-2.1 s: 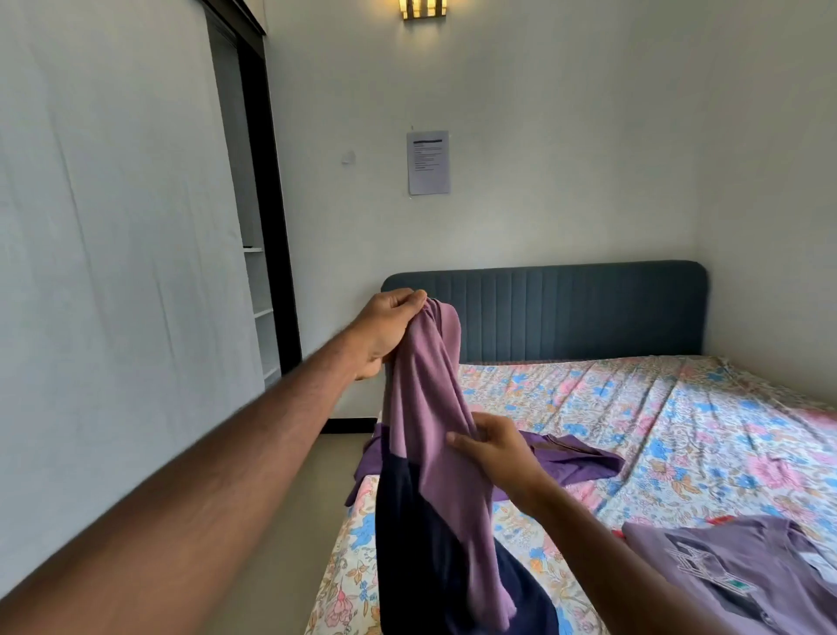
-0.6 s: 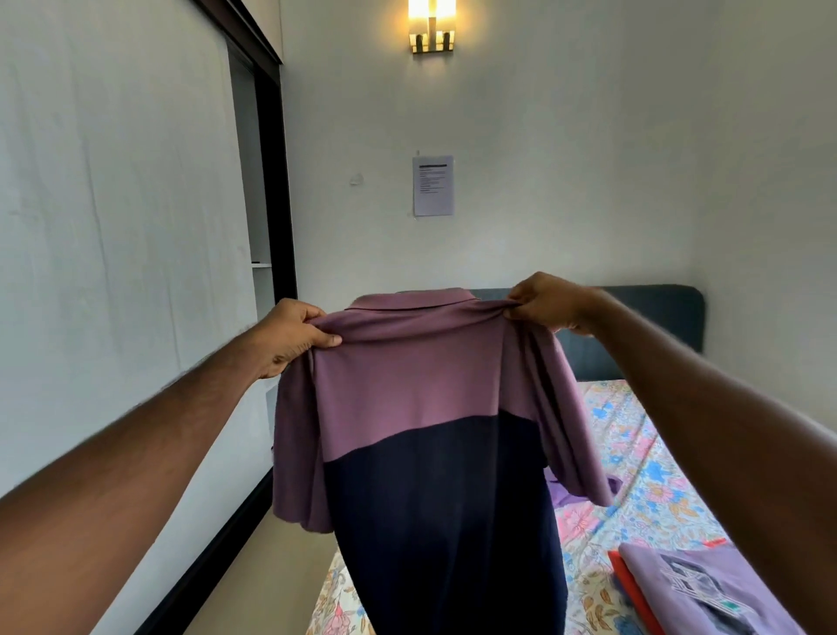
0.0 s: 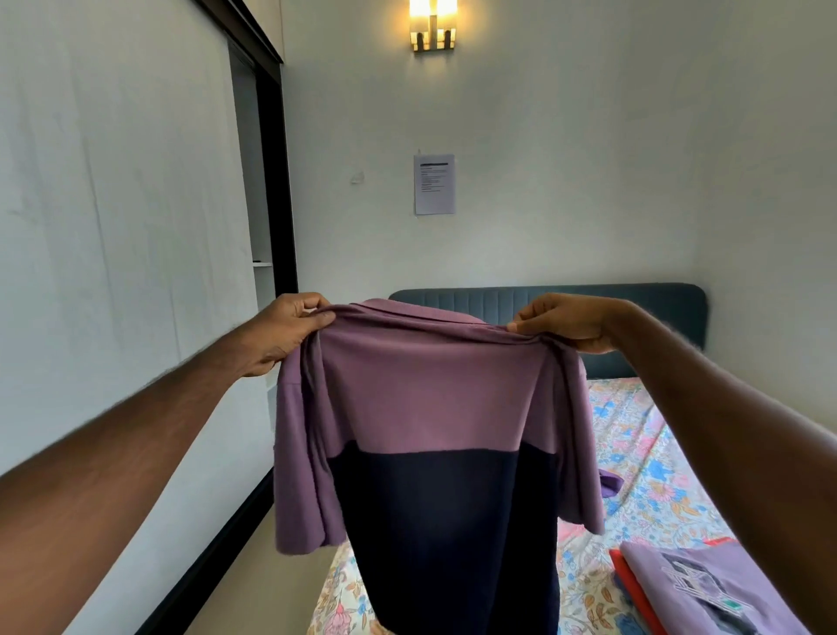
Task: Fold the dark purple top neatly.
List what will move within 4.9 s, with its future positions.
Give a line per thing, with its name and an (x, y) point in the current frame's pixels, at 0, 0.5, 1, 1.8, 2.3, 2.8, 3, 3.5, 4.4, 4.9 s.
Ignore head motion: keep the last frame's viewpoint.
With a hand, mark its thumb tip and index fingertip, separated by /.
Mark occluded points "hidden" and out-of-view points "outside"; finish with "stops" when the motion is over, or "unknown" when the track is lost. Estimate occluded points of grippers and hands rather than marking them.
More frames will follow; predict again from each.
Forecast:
mauve and navy polo shirt: (438, 469) (435, 453) (436, 446) (512, 418) (468, 595) (467, 622) (467, 629) outside (471, 633) outside
left hand: (333, 314)/(337, 324) (360, 311)/(369, 311) (333, 249)/(332, 264) (311, 142)/(298, 159) (377, 461)/(372, 467) (396, 516)/(396, 519) (399, 513)/(393, 520) (355, 560)/(351, 565) (344, 545)/(337, 545) outside
right hand: (508, 328)/(514, 349) (550, 266)/(545, 269) (582, 283)/(561, 267) (669, 116)/(677, 150) (542, 474)/(536, 465) (525, 523)/(530, 525) (526, 519)/(533, 521) (573, 542)/(587, 549) (592, 524)/(584, 513) outside

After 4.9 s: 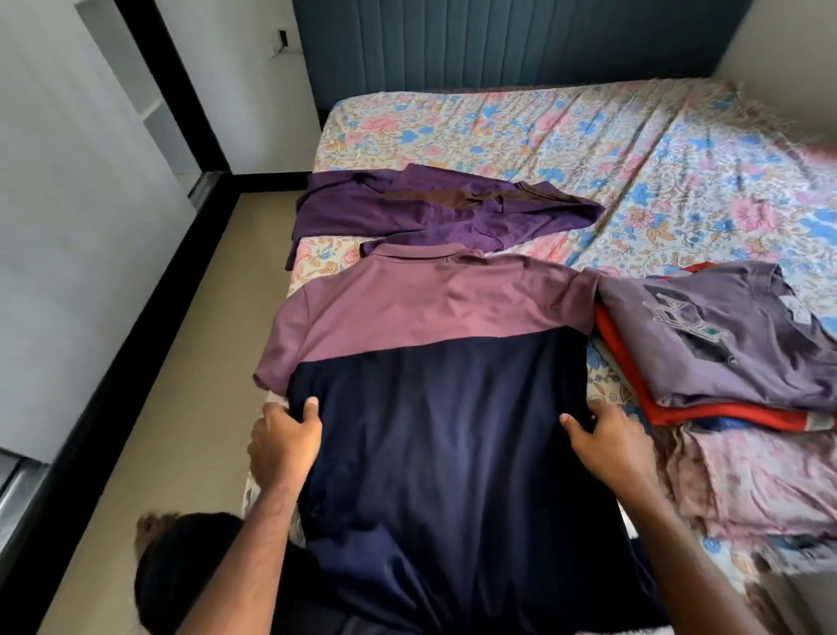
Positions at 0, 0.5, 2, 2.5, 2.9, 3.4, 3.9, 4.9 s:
mauve and navy polo shirt: (442, 426) (453, 443) (458, 531) (432, 482) (447, 391) (451, 398) (450, 415) (486, 451)
left hand: (306, 401)/(286, 420) (342, 536)/(318, 528) outside (288, 455)/(264, 470) (307, 433)/(281, 440) (310, 444)/(290, 435) (421, 445)/(412, 408) (389, 546)/(371, 510)
right hand: (567, 414)/(590, 412) (584, 525)/(587, 525) (658, 628)/(686, 572) (378, 421)/(379, 389) (259, 402)/(253, 338) (280, 326)/(275, 322) (403, 320)/(442, 301) (405, 448)/(406, 425)

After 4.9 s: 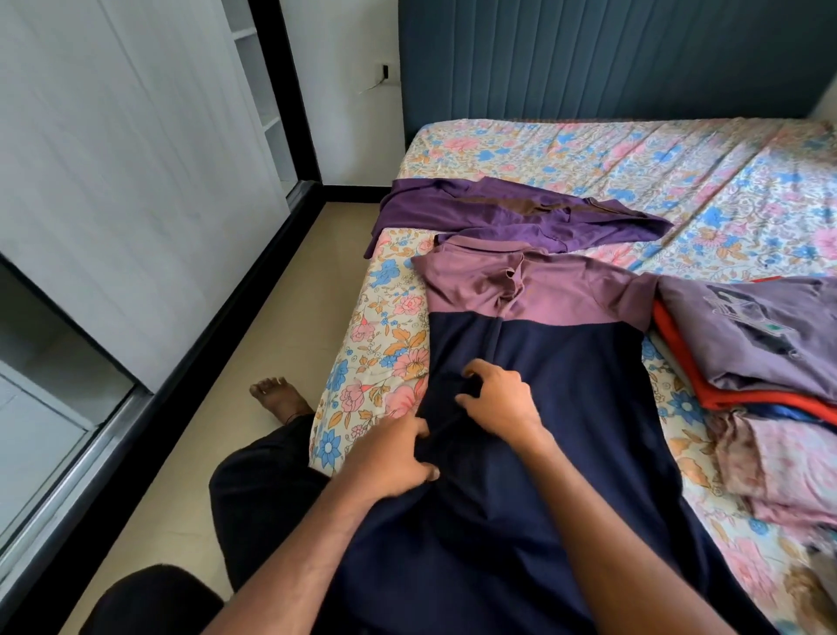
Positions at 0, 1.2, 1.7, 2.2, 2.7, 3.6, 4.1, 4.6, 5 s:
mauve and navy polo shirt: (536, 406) (558, 407) (545, 359) (518, 337) (489, 356) (524, 423) (514, 423) (506, 440) (506, 438)
left hand: (440, 469)/(427, 440) (560, 384)/(552, 367) (560, 313)/(553, 289) (509, 257)/(516, 282) (489, 293)/(475, 285) (556, 391)/(521, 404) (522, 426)/(518, 434) (474, 511)/(457, 505) (413, 542)/(471, 546)
right hand: (461, 396)/(464, 379) (596, 304)/(604, 286) (616, 273)/(658, 283) (604, 249)/(603, 247) (510, 352)/(528, 327) (583, 513)/(575, 452) (538, 589)/(541, 547) (609, 580)/(573, 567) outside/(575, 594)

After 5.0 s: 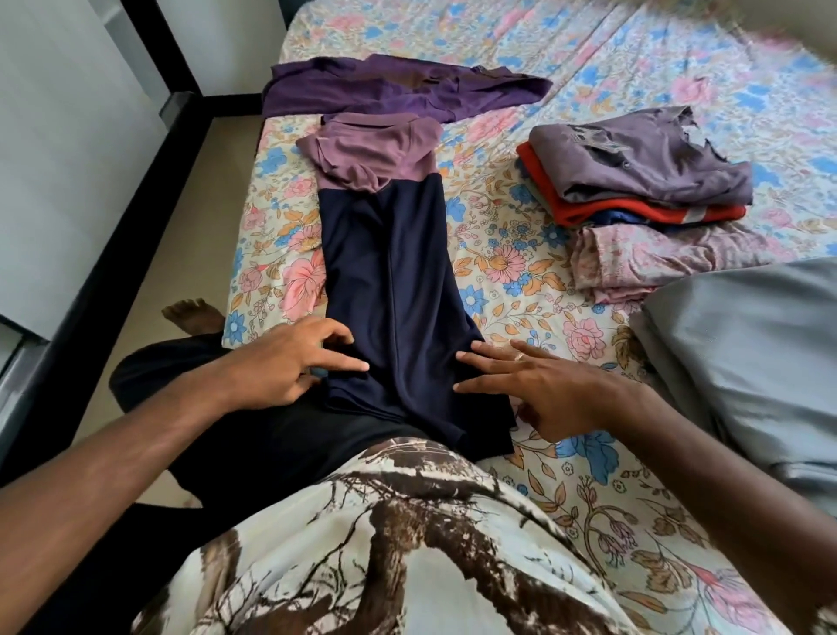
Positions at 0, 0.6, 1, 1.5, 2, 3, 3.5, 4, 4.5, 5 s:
mauve and navy polo shirt: (390, 275) (379, 235) (381, 242) (382, 234) (380, 229) (369, 223) (387, 216) (391, 244) (415, 189) (402, 211)
left hand: (318, 376)/(366, 364) (319, 284)/(326, 286) (320, 304)/(322, 296) (316, 265)/(305, 264) (338, 350)/(338, 317) (258, 165)/(281, 177) (309, 108)/(314, 123) (325, 167)/(320, 156) (412, 128)/(419, 109) (297, 198)/(308, 194)
right hand: (533, 413)/(455, 380) (442, 280)/(440, 292) (438, 263)/(449, 281) (455, 256)/(476, 260) (456, 323)/(450, 297) (453, 154)/(452, 186) (437, 98)/(440, 120) (415, 157)/(450, 181) (433, 102)/(429, 104) (309, 157)/(306, 156)

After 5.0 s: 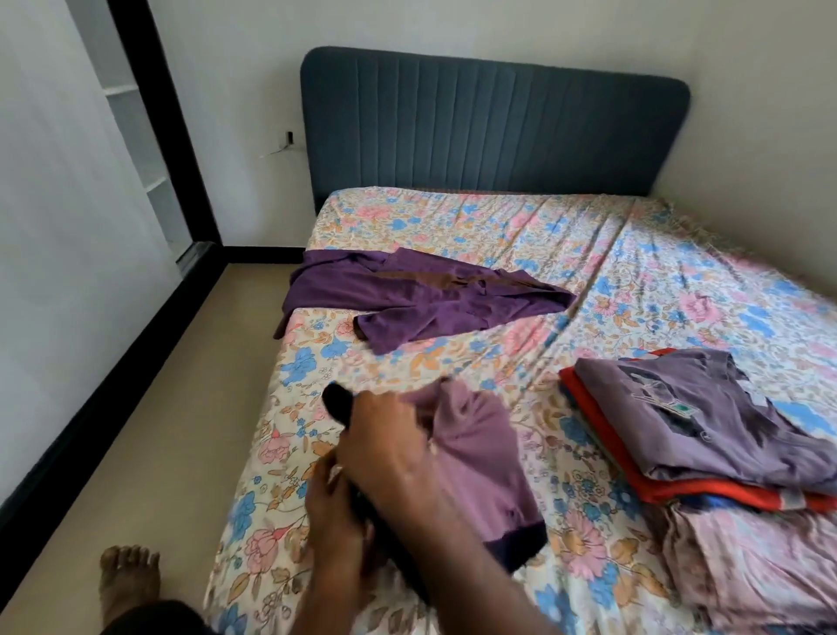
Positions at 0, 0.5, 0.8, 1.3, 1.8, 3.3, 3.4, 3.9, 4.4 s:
mauve and navy polo shirt: (464, 478) (404, 524) (408, 522) (414, 528) (411, 525) (621, 400) (646, 391) (656, 451) (685, 427)
left hand: (344, 463)/(356, 455) (305, 483)/(307, 517) (307, 502)/(262, 476) (308, 504)/(296, 469) (306, 502)/(300, 477) (664, 314)/(659, 275) (704, 301)/(703, 262) (687, 374)/(692, 351) (472, 333)/(476, 336)
right hand: (369, 428)/(362, 417) (442, 404)/(436, 408) (416, 435)/(445, 434) (410, 426)/(387, 416) (449, 452)/(437, 450) (778, 383)/(776, 385) (812, 383)/(805, 390) (761, 427)/outside (508, 342)/(510, 329)

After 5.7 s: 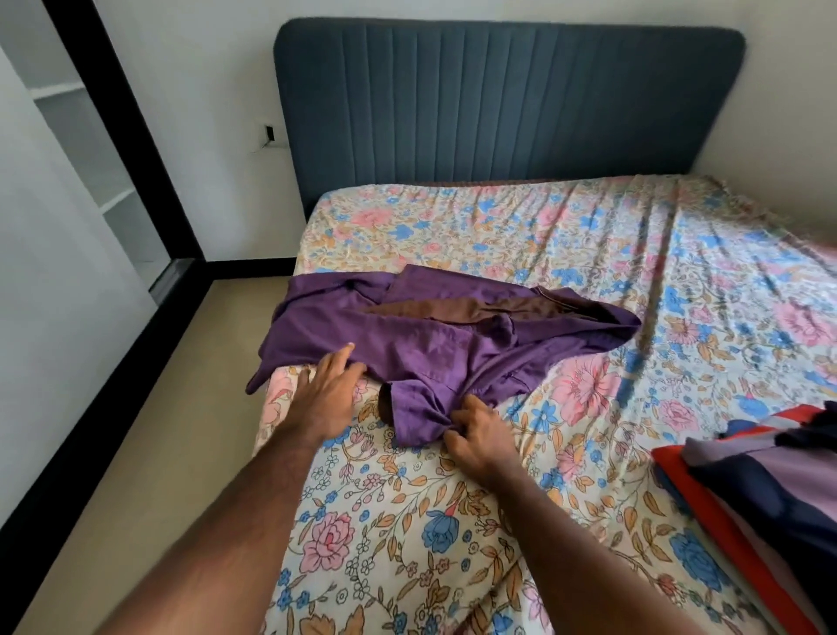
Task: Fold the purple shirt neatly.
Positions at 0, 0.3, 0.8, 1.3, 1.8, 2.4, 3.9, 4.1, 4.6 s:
dark purple button-up shirt: (438, 338) (436, 337) (423, 426) outside outside outside outside outside outside
left hand: (356, 400)/(363, 369) (337, 358)/(346, 354) (394, 573)/(394, 570) outside outside (484, 486)/(524, 465) outside outside outside
right hand: (442, 428)/(442, 433) (445, 426)/(442, 433) (490, 552)/(498, 550) outside outside outside outside outside outside

